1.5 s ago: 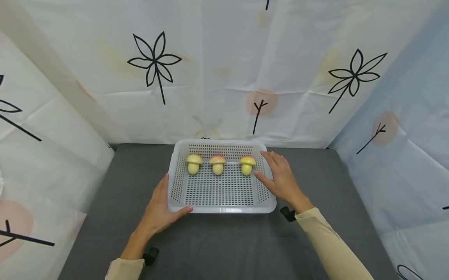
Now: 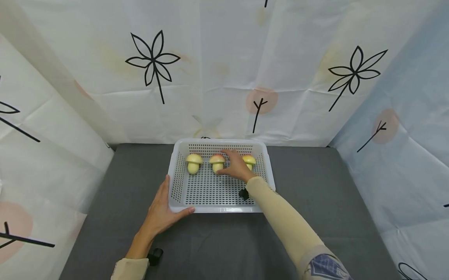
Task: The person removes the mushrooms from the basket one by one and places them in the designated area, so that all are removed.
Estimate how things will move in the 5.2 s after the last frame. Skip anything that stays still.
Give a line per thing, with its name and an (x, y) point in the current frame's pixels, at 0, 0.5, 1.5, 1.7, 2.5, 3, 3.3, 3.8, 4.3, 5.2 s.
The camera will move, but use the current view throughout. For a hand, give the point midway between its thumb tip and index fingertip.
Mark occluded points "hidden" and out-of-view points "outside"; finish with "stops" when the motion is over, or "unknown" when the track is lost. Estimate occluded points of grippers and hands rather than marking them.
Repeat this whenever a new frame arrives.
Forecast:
yellow toy mushroom: (217, 163) (218, 162) (217, 163) (217, 162) (224, 156) (245, 153) (260, 152) (284, 157) (287, 167) (285, 171)
right hand: (217, 162) (216, 164) (215, 165) (216, 164) (221, 160) (243, 155) (259, 153) (283, 158) (287, 168) (286, 172)

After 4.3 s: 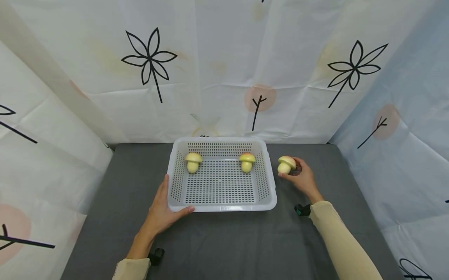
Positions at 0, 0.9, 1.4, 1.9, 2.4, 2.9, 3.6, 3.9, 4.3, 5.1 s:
right hand: (287, 166) (286, 170) (285, 170) (285, 170) (285, 170) (288, 166) (279, 154) (262, 154) (240, 155) (206, 159)

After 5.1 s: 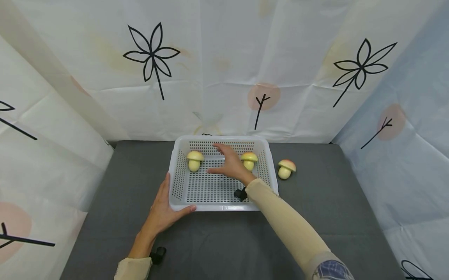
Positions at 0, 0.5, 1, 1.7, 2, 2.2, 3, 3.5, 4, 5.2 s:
yellow toy mushroom: (194, 160) (194, 160) (194, 160) (193, 163) (193, 165) (192, 166) (196, 161) (211, 155) (232, 150) (288, 152)
right hand: (208, 158) (197, 160) (194, 162) (190, 165) (188, 167) (188, 167) (192, 163) (206, 157) (227, 152) (285, 152)

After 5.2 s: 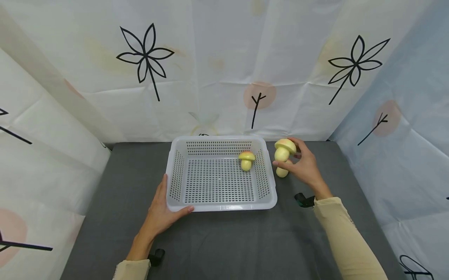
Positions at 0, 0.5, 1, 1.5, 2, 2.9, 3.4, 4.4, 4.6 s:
yellow toy mushroom: (284, 150) (302, 156) (305, 164) (305, 168) (303, 167) stops
right hand: (281, 150) (300, 156) (305, 164) (304, 168) (303, 168) (300, 168) (300, 168) (307, 161) (306, 159)

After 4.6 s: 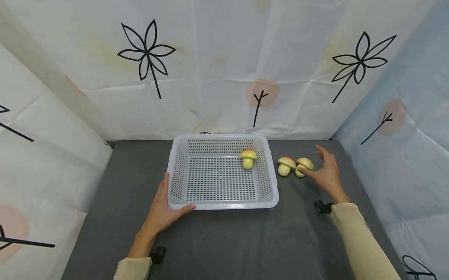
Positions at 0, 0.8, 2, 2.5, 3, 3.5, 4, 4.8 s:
yellow toy mushroom: (248, 159) (248, 159) (248, 159) (248, 159) (241, 158) (239, 158) stops
right hand: (308, 158) (285, 150) (242, 149) (236, 152) (234, 157) (234, 158) stops

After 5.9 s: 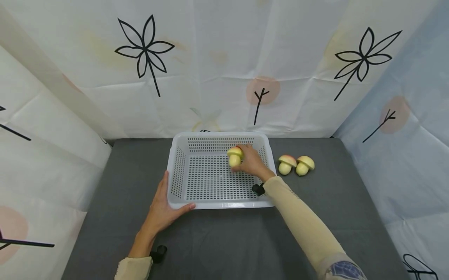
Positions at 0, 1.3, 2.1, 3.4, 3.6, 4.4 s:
yellow toy mushroom: (235, 156) (257, 151) (284, 150) (326, 153) (328, 157) (324, 168)
right hand: (232, 158) (254, 154) (281, 153) (325, 153) (327, 156) (323, 170)

